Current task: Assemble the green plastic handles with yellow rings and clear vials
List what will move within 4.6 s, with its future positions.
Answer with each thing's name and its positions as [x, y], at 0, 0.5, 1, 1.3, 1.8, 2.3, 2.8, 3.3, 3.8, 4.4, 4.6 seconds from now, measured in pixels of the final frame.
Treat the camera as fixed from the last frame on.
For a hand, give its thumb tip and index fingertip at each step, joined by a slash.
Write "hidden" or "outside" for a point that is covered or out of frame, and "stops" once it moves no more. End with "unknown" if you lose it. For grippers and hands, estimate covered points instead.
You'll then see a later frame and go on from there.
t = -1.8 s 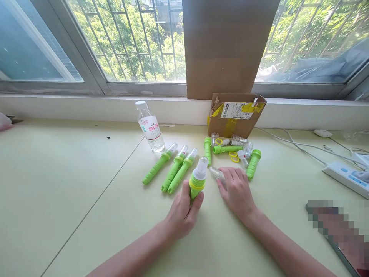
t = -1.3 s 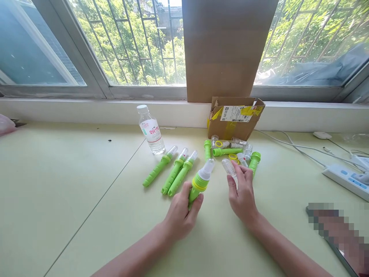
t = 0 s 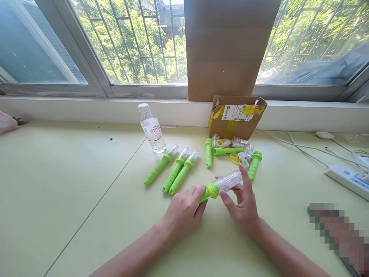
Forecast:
green handle with yellow ring and inner vial: [202, 196] [198, 195] [194, 188] [195, 187] [195, 189] [196, 190] [198, 189] [197, 196] [196, 189] [196, 201] [196, 201]
clear ribbed vial cover: [229, 181] [228, 188] [225, 189] [225, 192] [226, 193] [223, 188] [225, 192] [224, 190] [224, 192] stops
left hand: [204, 201]/[207, 192] [204, 200]/[203, 191] [194, 188]/[194, 185] [192, 188]/[199, 180] [188, 188]/[197, 184] [197, 192]/[199, 187] [194, 190]/[201, 186] [200, 201]/[201, 194] [191, 188]/[196, 186] [194, 203]/[189, 209] [188, 202]/[188, 208]
right hand: [223, 193]/[237, 168] [228, 187]/[227, 179] [225, 193]/[222, 183] [225, 192]/[223, 191] [218, 197]/[222, 191] [221, 187]/[216, 184] [213, 196]/[215, 184] [223, 188]/[213, 186] [212, 199]/[213, 186] [223, 190]/[217, 189] [227, 185]/[222, 188]

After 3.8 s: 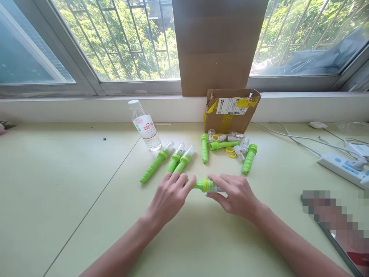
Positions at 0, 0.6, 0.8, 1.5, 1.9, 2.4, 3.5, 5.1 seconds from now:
green handle with yellow ring and inner vial: [193, 184] [193, 196] [193, 195] [196, 191] [196, 175] [198, 171] [201, 175] [190, 139]
clear ribbed vial cover: [220, 185] [223, 186] [221, 186] [227, 182] [227, 174] [227, 167] [226, 167] [230, 124]
left hand: [187, 183]/[192, 181] [191, 197]/[186, 204] [185, 197]/[186, 202] [197, 198]/[187, 201] [181, 172]/[184, 178] [188, 173]/[188, 178] [201, 185]/[195, 190] [183, 144]/[183, 150]
right hand: [208, 193]/[208, 180] [218, 183]/[212, 183] [223, 179]/[217, 182] [227, 170]/[224, 174] [224, 173]/[227, 179] [228, 169]/[227, 172] [230, 164]/[228, 169] unknown

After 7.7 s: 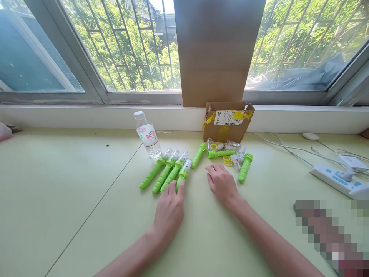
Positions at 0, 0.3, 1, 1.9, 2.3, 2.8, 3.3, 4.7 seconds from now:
clear ribbed vial cover: [187, 167] [184, 161] [186, 158] stops
green plastic handle: [199, 155] [199, 155] [200, 153] [204, 173] [204, 176] stops
yellow ring: [228, 163] [228, 163] hidden [218, 169] [225, 164] [220, 170] [217, 169] [217, 167]
left hand: [170, 199]/[182, 181] [176, 188]/[183, 175] [203, 166]/[200, 162] [198, 184]/[196, 178] [198, 187]/[196, 183] [203, 188]/[197, 185] [202, 189]/[198, 185] [201, 186]/[197, 182]
right hand: [210, 174]/[207, 173] [214, 170]/[219, 177] [219, 173]/[216, 170] [218, 172]/[217, 174] [225, 167]/[223, 168] [222, 167]/[219, 171] [218, 172]/[219, 171] [220, 168]/[215, 165]

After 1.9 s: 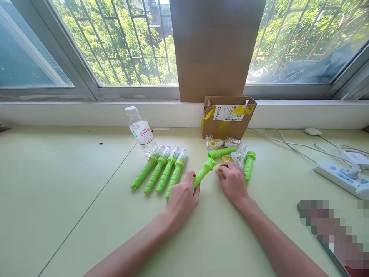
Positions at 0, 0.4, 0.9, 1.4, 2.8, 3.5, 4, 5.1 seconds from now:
yellow ring: [218, 168] [225, 164] [220, 170] [217, 169] [217, 167] [220, 165] [218, 169] [216, 170]
left hand: [197, 184]/[195, 178] [197, 187]/[195, 183] [202, 188]/[196, 185] [202, 189]/[197, 185] [200, 186]/[196, 182] [201, 188]/[196, 184] stops
right hand: [218, 171]/[217, 173] [225, 166]/[223, 167] [222, 167]/[219, 170] [217, 171]/[218, 170] [220, 168]/[215, 164] [224, 165]/[219, 163] [215, 174]/[216, 166] [215, 173]/[220, 174]

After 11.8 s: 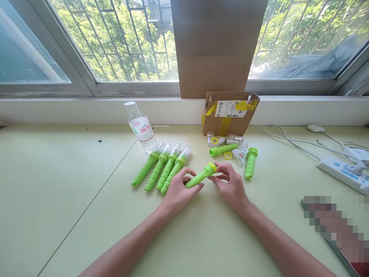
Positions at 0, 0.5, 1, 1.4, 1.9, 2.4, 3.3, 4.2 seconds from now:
left hand: [205, 185]/[198, 180] [203, 182]/[201, 182] [202, 179]/[201, 179] [201, 177]/[202, 180] [203, 182]/[197, 180] [203, 182]/[199, 182] [206, 182]/[200, 182] [203, 179]/[201, 191]

